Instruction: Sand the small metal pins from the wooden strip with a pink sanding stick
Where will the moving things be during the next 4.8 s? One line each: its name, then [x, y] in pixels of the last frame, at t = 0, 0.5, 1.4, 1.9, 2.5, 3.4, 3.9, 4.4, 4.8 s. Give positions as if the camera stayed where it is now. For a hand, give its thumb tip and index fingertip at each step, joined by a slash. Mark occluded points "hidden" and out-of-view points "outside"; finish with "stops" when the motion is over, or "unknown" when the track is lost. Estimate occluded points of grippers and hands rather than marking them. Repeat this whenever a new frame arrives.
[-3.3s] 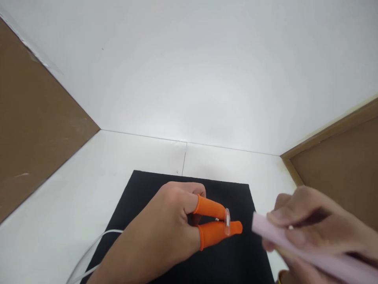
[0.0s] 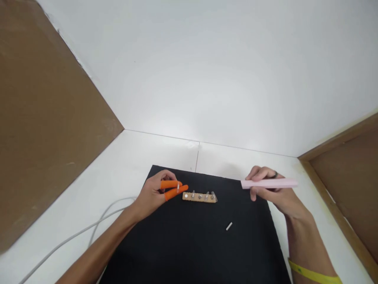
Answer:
pink sanding stick: [269, 184] [267, 217] [257, 217] [254, 219] [254, 219] [252, 220] [252, 220] stops
small metal pin with clear tip: [178, 187] [188, 194] [186, 197] stops
small metal pin with clear tip: [193, 194] [193, 194] [193, 194] [193, 194] [194, 194] hidden hidden [195, 194] [186, 209]
wooden strip with pins: [200, 197] [200, 197] [199, 199] [199, 200] [200, 200] hidden hidden [201, 201] [200, 212]
left hand: [181, 187]/[179, 185] [187, 197]/[189, 195] [192, 209]/[192, 192] [193, 197]/[195, 186] [195, 197]/[197, 187] unknown
right hand: [251, 187]/[255, 183] [252, 218]/[254, 216] [244, 217]/[245, 215] [243, 219]/[238, 212] [242, 219]/[236, 211] [240, 221]/[235, 213] [239, 221]/[234, 212] [240, 219]/[233, 209] [240, 217]/[233, 207]

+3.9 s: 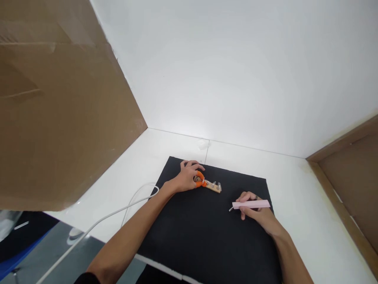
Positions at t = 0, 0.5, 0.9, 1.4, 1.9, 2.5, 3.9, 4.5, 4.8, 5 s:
pink sanding stick: [251, 204] [251, 203] [251, 203] [269, 230] [288, 271] outside outside outside outside outside
small metal pin with clear tip: hidden [203, 181] [195, 184] [210, 224] [217, 235] [218, 250] [229, 257] stops
right hand: [240, 204]/[236, 199] [241, 203]/[236, 196] [241, 202]/[236, 195] [242, 223]/[250, 215] [249, 267]/[262, 261] outside outside unknown

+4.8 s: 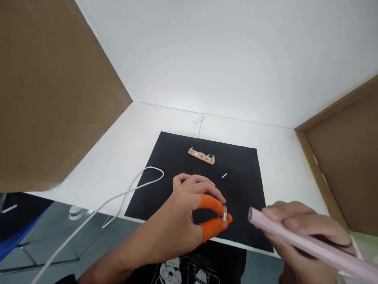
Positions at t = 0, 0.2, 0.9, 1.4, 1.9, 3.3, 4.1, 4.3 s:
pink sanding stick: [312, 247] [229, 272] [299, 240] [314, 235] [299, 241] [278, 279] [269, 276] [246, 276]
right hand: [262, 234]/[285, 235] [257, 253]/[279, 224] [255, 233]/[276, 228] [261, 224]/[288, 222] [257, 234]/[281, 229] [261, 271]/[274, 260] [277, 257]/[281, 251] outside/[277, 278]

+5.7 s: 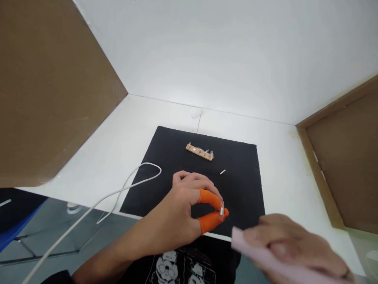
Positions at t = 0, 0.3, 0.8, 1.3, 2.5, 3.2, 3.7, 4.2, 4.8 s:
pink sanding stick: [278, 263] [244, 270] [243, 269] [298, 258] [276, 270] [328, 227] [327, 234] [325, 229] [287, 273]
right hand: [260, 256]/[270, 252] [260, 274]/[260, 266] [264, 273]/[260, 265] [260, 239]/[279, 240] [248, 263]/[259, 253] [268, 212]/[298, 212] [262, 214]/[294, 215] [264, 213]/[296, 213] [250, 243]/[270, 245]

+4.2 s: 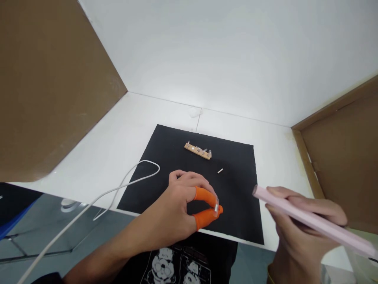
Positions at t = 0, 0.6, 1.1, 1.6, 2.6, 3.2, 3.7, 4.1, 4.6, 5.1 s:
pink sanding stick: [314, 222] [278, 263] [276, 269] [299, 231] [304, 218] [290, 238] [279, 243] [285, 233] [262, 252] [266, 251]
right hand: [258, 208]/[288, 207] [244, 237]/[263, 237] [248, 246]/[261, 244] [251, 218]/[273, 216] [256, 208]/[283, 204] [248, 224]/[268, 221] [247, 228]/[259, 225] [247, 214]/[270, 194] [240, 234]/[251, 232] [243, 229]/[251, 228]

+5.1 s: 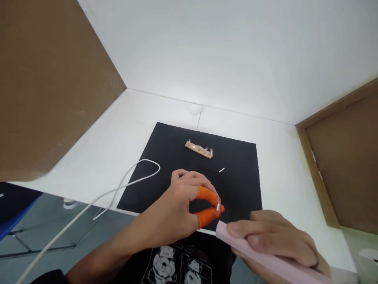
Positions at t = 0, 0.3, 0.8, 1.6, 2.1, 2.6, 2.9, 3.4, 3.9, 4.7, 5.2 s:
pink sanding stick: [272, 261] [308, 237] [291, 255] [316, 244] [306, 243] [285, 261] [301, 230] [299, 228] [295, 232] [291, 216] [303, 225]
right hand: [247, 234]/[256, 235] [254, 221]/[275, 221] [247, 235]/[265, 236] [255, 225]/[280, 227] [252, 227]/[272, 228] [247, 245]/[261, 245] [252, 219]/[271, 218] [252, 217]/[271, 217] [249, 220]/[267, 219] [250, 212]/[269, 210] [252, 213]/[272, 212]

